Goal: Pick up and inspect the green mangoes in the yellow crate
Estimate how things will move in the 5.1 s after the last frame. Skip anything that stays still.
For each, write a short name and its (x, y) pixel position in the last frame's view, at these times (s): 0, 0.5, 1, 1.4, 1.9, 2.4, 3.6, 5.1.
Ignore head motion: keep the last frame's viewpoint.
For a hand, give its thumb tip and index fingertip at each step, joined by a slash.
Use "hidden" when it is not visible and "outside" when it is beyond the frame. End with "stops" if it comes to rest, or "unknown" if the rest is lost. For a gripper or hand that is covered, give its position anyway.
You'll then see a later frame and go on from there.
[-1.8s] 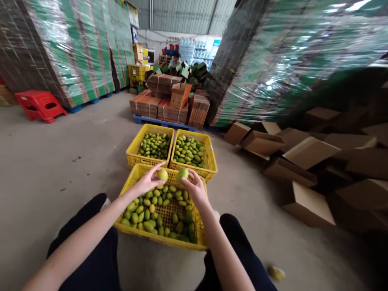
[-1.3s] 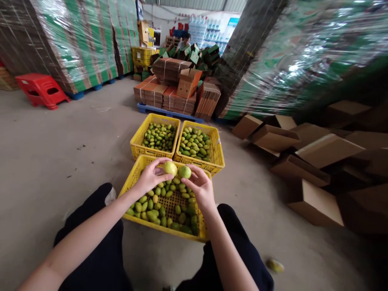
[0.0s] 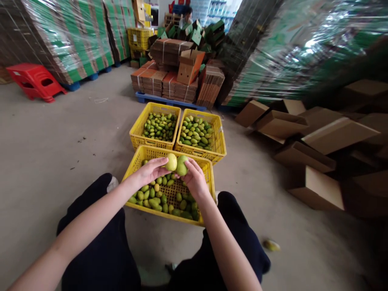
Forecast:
yellowish mango: (171, 162) (171, 163) (159, 165) (160, 167) (159, 168) (158, 168) (161, 165) (166, 161)
green mango: (182, 166) (183, 162) (178, 174) (179, 172) (183, 172) (179, 172) (179, 171) (180, 162)
left hand: (168, 160)/(172, 159) (166, 164)/(172, 153) (165, 151)/(164, 160) (161, 152)/(168, 158) (162, 157)/(164, 162) (162, 155)/(161, 160) (160, 154)/(168, 161) (169, 163)/(168, 151)
right hand: (185, 160)/(183, 159) (182, 165)/(183, 152) (177, 163)/(177, 168) (186, 158)/(177, 163) (185, 160)/(181, 164) (185, 158)/(176, 165) (181, 161)/(180, 164) (176, 165)/(185, 151)

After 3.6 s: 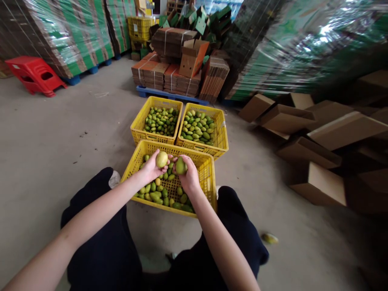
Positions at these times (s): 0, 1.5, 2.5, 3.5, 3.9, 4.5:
yellowish mango: (162, 159) (167, 155) (166, 152) (167, 150) (165, 153) (166, 157)
green mango: (181, 166) (182, 156) (177, 154) (176, 155) stops
left hand: (162, 148)/(170, 156) (171, 157)/(170, 145) (166, 155)/(165, 146) (162, 151)/(165, 147) (167, 154)/(169, 150) (164, 155)/(166, 156)
right hand: (182, 156)/(182, 158) (177, 159)/(186, 146) (176, 162)/(180, 148) (176, 159)/(176, 153) (176, 159)/(174, 153) (173, 162)/(178, 156)

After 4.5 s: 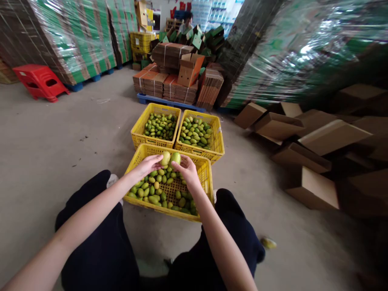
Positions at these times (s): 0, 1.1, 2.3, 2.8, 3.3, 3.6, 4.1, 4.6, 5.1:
yellowish mango: (165, 158) (168, 157) (176, 152) (176, 149) (180, 149) (182, 147) (179, 145) (171, 151) (171, 152)
green mango: (175, 159) (177, 165) (187, 154) (187, 149) (191, 154) (193, 150) (192, 149) (197, 154) (195, 157)
left hand: (163, 156)/(164, 158) (170, 163)/(169, 152) (176, 145)/(179, 151) (177, 155)/(176, 144) (180, 142)/(181, 150) (183, 152)/(183, 141) (176, 145)/(179, 140) (176, 142)/(180, 145) (168, 140)/(174, 136)
right hand: (172, 162)/(176, 158) (172, 167)/(171, 162) (189, 151)/(186, 151) (186, 153)/(189, 143) (195, 148)/(190, 151) (190, 154)/(195, 146) (195, 150)/(196, 146) (196, 148)/(193, 146) (203, 148)/(199, 145)

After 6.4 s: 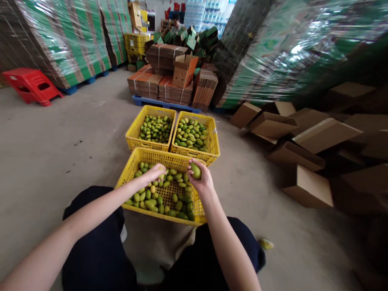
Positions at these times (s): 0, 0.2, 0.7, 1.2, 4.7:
yellowish mango: (162, 176) (155, 220) hidden hidden hidden
green mango: (195, 171) (191, 176) (184, 178) hidden hidden
left hand: (167, 174)/(167, 172) (164, 221)/(166, 215) (152, 164)/(152, 156) (149, 178)/(152, 169) (181, 185)/(179, 181)
right hand: (193, 161)/(194, 159) (187, 166)/(188, 165) (181, 170)/(179, 168) (165, 208)/(162, 201) (202, 171)/(204, 166)

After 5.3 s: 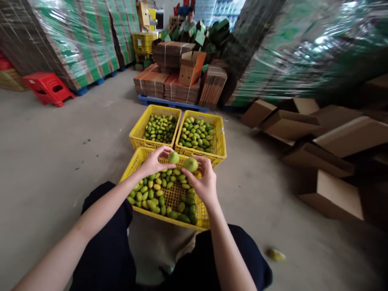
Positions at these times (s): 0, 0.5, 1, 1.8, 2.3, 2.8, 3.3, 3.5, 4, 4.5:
small light green mango: (173, 158) (173, 162) (174, 161) (170, 151) (172, 153) (170, 148) (164, 158) (166, 160) (162, 163) (165, 164)
large dark green mango: (190, 165) (185, 162) (185, 165) (188, 155) (183, 155) (186, 158) (184, 163) (183, 165) (182, 169) (181, 168)
left hand: (175, 167)/(172, 154) (175, 169)/(176, 156) (173, 156)/(177, 159) (173, 158)/(166, 145) (173, 160)/(170, 147) (167, 148)/(170, 146) (166, 145)/(171, 154) (167, 148)/(173, 154) (167, 152)/(166, 156) (168, 153)/(170, 157)
right hand: (184, 169)/(192, 160) (184, 166)/(185, 156) (186, 156)/(186, 160) (183, 160)/(192, 152) (180, 160)/(187, 151) (191, 152)/(187, 152) (188, 152)/(187, 159) (187, 152)/(184, 158) (178, 158)/(181, 161) (183, 155)/(179, 161)

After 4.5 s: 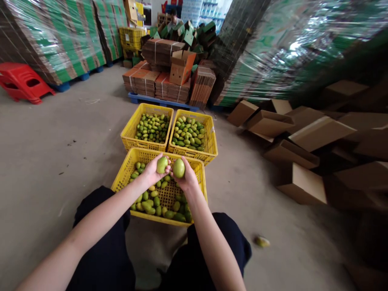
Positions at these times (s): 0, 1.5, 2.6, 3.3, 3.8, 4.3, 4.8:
small light green mango: (162, 165) (159, 160) (159, 160) (163, 156) (164, 155) (166, 153) (162, 153)
large dark green mango: (178, 168) (177, 168) (177, 169) (176, 160) (180, 158) (183, 153) (173, 155)
left hand: (164, 153)/(167, 158) (164, 152)/(164, 153) (160, 151)/(165, 155) (163, 151)/(168, 155) (160, 144)/(174, 156) (170, 164)/(165, 146) (163, 159)/(162, 148)
right hand: (180, 154)/(176, 161) (173, 157)/(174, 160) (178, 156)/(175, 160) (177, 156)/(178, 157) (185, 151)/(173, 156) (176, 160)/(189, 145) (176, 161)/(176, 146)

